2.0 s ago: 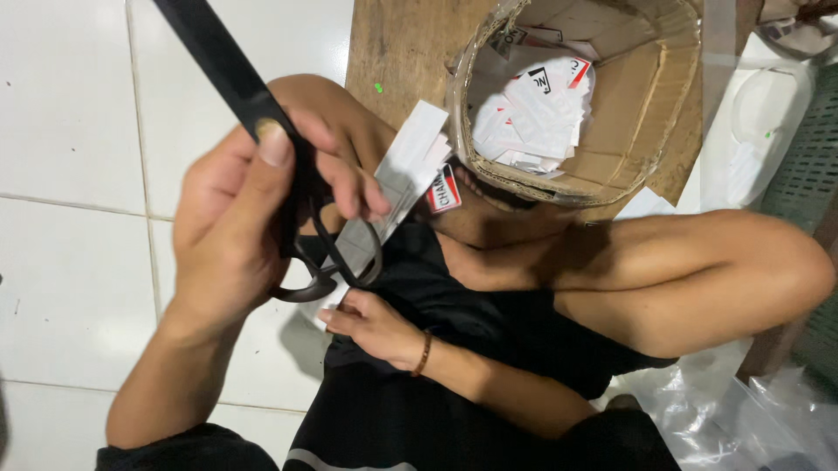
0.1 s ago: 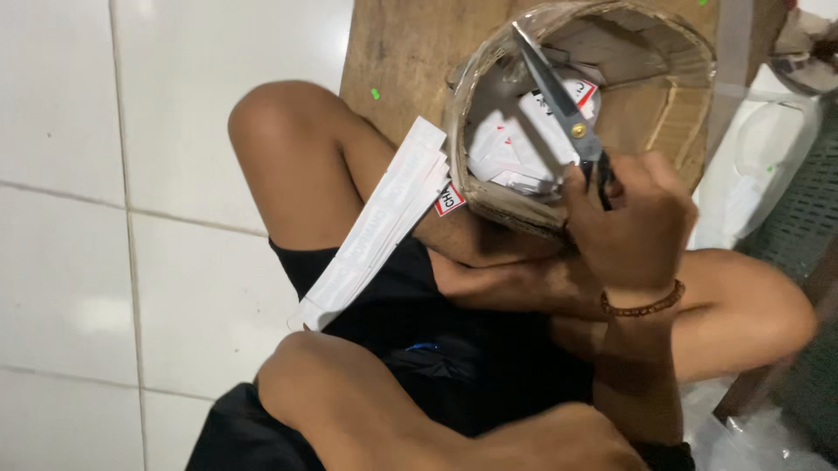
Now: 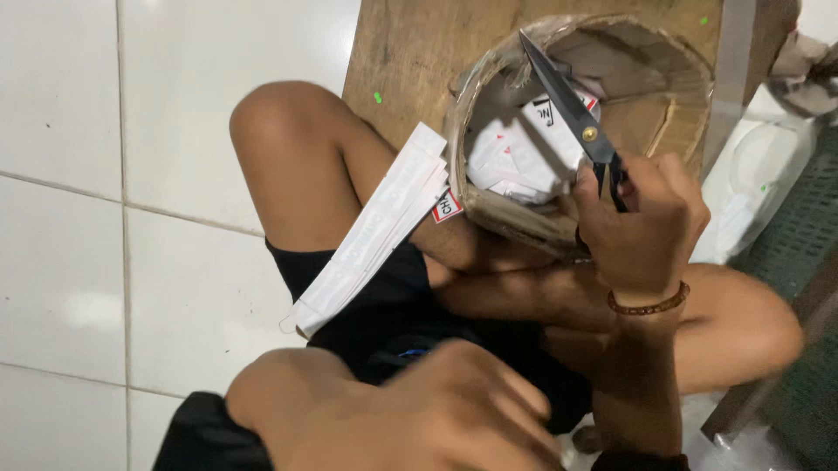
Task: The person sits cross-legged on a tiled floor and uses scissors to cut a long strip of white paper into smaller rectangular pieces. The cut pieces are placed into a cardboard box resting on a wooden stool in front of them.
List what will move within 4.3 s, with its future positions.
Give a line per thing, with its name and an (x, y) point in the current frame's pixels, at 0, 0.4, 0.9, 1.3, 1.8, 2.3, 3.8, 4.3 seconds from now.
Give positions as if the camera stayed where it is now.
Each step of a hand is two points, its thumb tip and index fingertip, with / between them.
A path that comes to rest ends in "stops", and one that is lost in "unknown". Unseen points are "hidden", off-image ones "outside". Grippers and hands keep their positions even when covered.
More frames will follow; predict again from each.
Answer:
stack of white label strips: (375, 228) (387, 205) (382, 202) (358, 228) (360, 244) (374, 231) (386, 258) (386, 258)
long white label strip: hidden hidden hidden hidden (403, 237) (387, 253) (433, 293) (439, 296)
left hand: outside/(464, 470) (417, 229)/(384, 200) (404, 221)/(373, 182) (391, 252)/(347, 210) (401, 283)/(377, 228) (387, 290)/(367, 236) (450, 311)/(467, 304) (458, 330)/(474, 331)
right hand: (591, 173)/(609, 171) (579, 168)/(612, 151) (746, 228)/(761, 215) (512, 284)/(514, 273) (432, 243)/(431, 222) (449, 250)/(449, 224) (530, 252)/(532, 248) (525, 251)/(529, 246)

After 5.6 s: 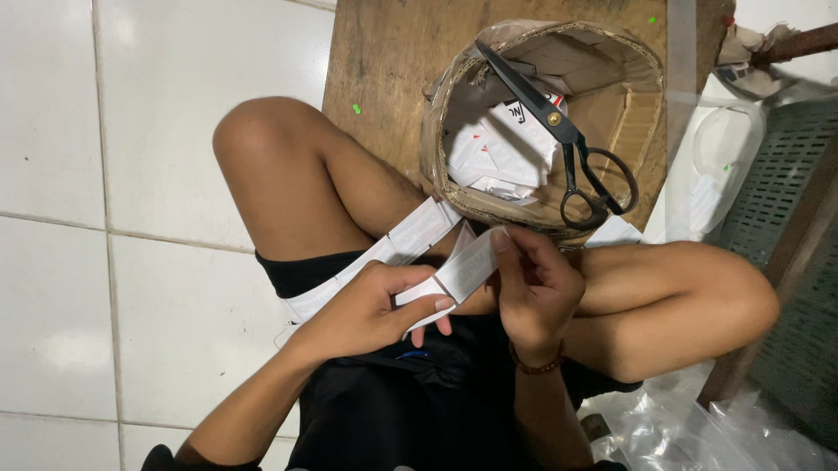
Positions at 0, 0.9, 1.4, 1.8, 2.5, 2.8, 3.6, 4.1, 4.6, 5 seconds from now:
black tailor scissors: (554, 119) (554, 119) (557, 119) (618, 238) (551, 259) (541, 248) (533, 245) (530, 245) (587, 235) (590, 197)
long white label strip: (427, 290) (417, 279) (428, 187) (497, 185) (509, 199) (503, 202) (496, 207) (496, 207) (505, 239) (495, 269)
left hand: (454, 308)/(453, 331) (436, 285)/(443, 306) (439, 193)/(457, 206) (526, 180)/(502, 217) (525, 218)/(523, 210) (531, 223)/(515, 219) (527, 229)/(511, 235) (525, 228)/(509, 231) (530, 259)/(521, 245) (504, 290)/(519, 257)
right hand: (500, 241)/(501, 236) (572, 224)/(586, 214) (580, 205)/(592, 172) (620, 332)/(575, 302) (572, 354)/(528, 323) (558, 346)/(529, 323) (543, 338)/(538, 334) (531, 340)/(538, 336) (549, 298)/(554, 319) (527, 257)/(551, 261)

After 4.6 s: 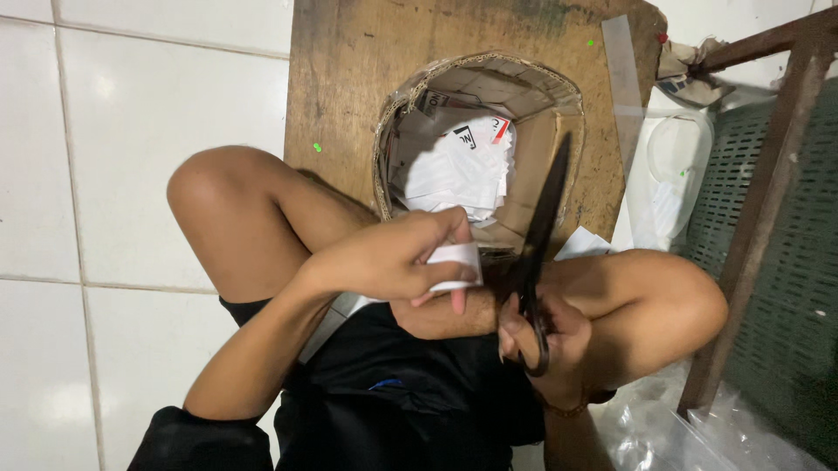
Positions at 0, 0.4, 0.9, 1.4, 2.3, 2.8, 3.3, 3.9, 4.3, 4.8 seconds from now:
black tailor scissors: (530, 255) (531, 219) (561, 254) (467, 283) (468, 272) (469, 273) (552, 226) (591, 221) (489, 302) (462, 290)
long white label strip: (448, 266) (447, 295) (404, 223) (421, 233) (422, 238) (422, 240) (453, 288) (427, 266) (425, 242) (429, 260)
left hand: (473, 284)/(463, 271) (454, 315)/(467, 282) (411, 237)/(386, 269) (448, 238)/(411, 274) (450, 244)/(411, 279) (451, 246)/(407, 283) (467, 302)/(435, 321) (420, 277)/(393, 305) (419, 256)/(380, 294) (433, 271)/(395, 304)
right hand: (502, 319)/(508, 339) (479, 280)/(502, 283) (554, 324)/(521, 314) (483, 384)/(459, 358) (475, 365)/(472, 356) (468, 362)/(478, 362) (486, 292)/(496, 303) (567, 298)/(543, 290) (499, 398)/(471, 360) (479, 400)/(461, 368)

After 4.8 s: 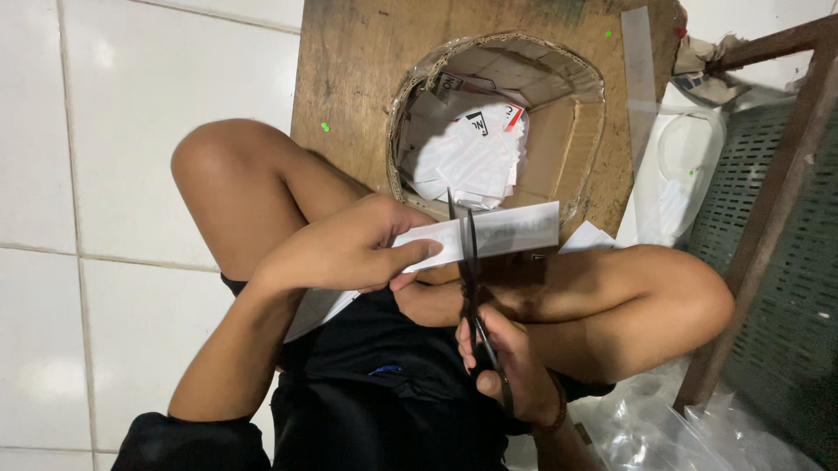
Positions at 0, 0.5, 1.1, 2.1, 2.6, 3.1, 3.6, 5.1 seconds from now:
black tailor scissors: (470, 275) (469, 270) (469, 278) (503, 281) (458, 279) (458, 274) (459, 275) (597, 137)
stack of white label strips: (331, 302) (331, 302) (331, 302) (331, 302) (331, 302) (331, 302) (331, 302) (351, 273)
long white label strip: (439, 242) (438, 238) (424, 243) (443, 210) (468, 233) (469, 232) (449, 234) hidden
left hand: (442, 253)/(402, 286) (443, 248)/(401, 284) (440, 252)/(397, 287) (420, 229)/(382, 269) (438, 249)/(408, 284) (439, 249)/(409, 283) (436, 252)/(405, 286) (378, 292)/(367, 244)
right hand: (484, 386)/(464, 354) (471, 368)/(472, 357) (461, 358)/(477, 359) (523, 383)/(475, 331) (473, 379)/(449, 345) (472, 373)/(455, 352) (459, 365)/(462, 357) (581, 216)/(604, 204)

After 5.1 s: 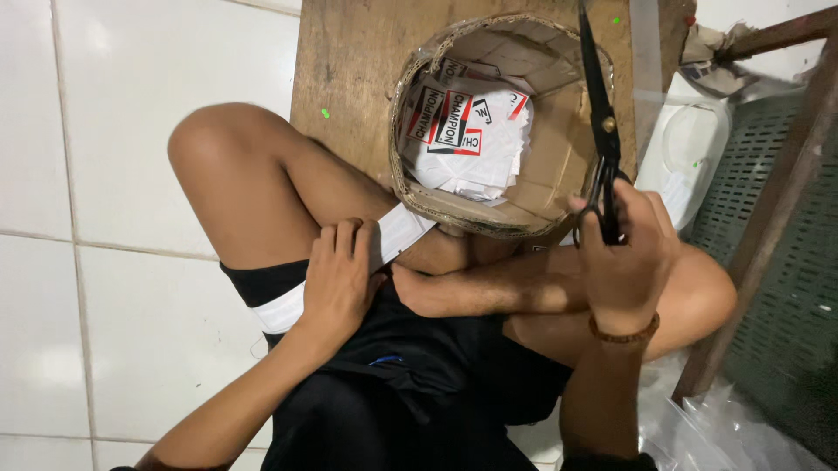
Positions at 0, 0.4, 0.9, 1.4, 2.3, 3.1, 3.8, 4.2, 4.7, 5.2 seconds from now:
black tailor scissors: (608, 126) (591, 111) (593, 110) stops
stack of white label strips: (354, 262) (353, 262) (339, 266) (336, 262) (335, 284) stops
long white label strip: hidden hidden hidden (374, 255) (373, 272) (371, 292) (371, 298) (371, 302) (369, 287) (382, 232)
left hand: (380, 282)/(370, 233) (383, 275)/(371, 227) (388, 283)/(367, 241) (387, 283)/(369, 250) (381, 277)/(376, 263) (380, 310)/(370, 304) (383, 311)/(374, 308) (386, 320)/(376, 316) (387, 292)/(368, 329) (403, 233)/(400, 277)
right hand: (589, 207)/(611, 195) (579, 205)/(612, 180) (464, 309)/(467, 316) (413, 258)/(427, 245) (418, 273)/(426, 268) (445, 266)/(448, 262) (456, 261)/(452, 274) (455, 262)/(453, 273) (540, 263)/(550, 267) (592, 231)/(611, 200)

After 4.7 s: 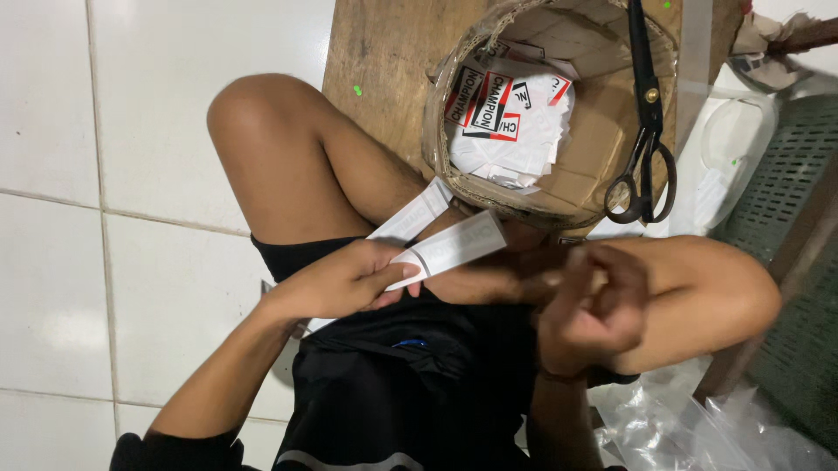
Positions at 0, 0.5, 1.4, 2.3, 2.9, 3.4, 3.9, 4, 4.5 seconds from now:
black tailor scissors: (651, 96) (649, 98) (626, 212) (535, 246) (543, 241) (531, 227) (523, 229) stops
long white label strip: (399, 268) (425, 212) (428, 167) (416, 177) (418, 184) (419, 197) (417, 198) (417, 198) (415, 210)
left hand: (418, 274)/(397, 310) (447, 214)/(439, 259) (493, 157)/(478, 197) (497, 164)/(481, 202) (500, 186)/(485, 217) (510, 197)/(492, 222) (506, 192)/(491, 223) (507, 194)/(491, 224) (508, 198)/(485, 229)
right hand: (577, 252)/(588, 256) (633, 221)/(656, 190) (574, 296)/(580, 268) (554, 372)/(501, 309) (559, 367)/(536, 327) (547, 357)/(517, 321) (522, 313)/(515, 310) (521, 314)/(516, 312) (527, 322)/(523, 316)

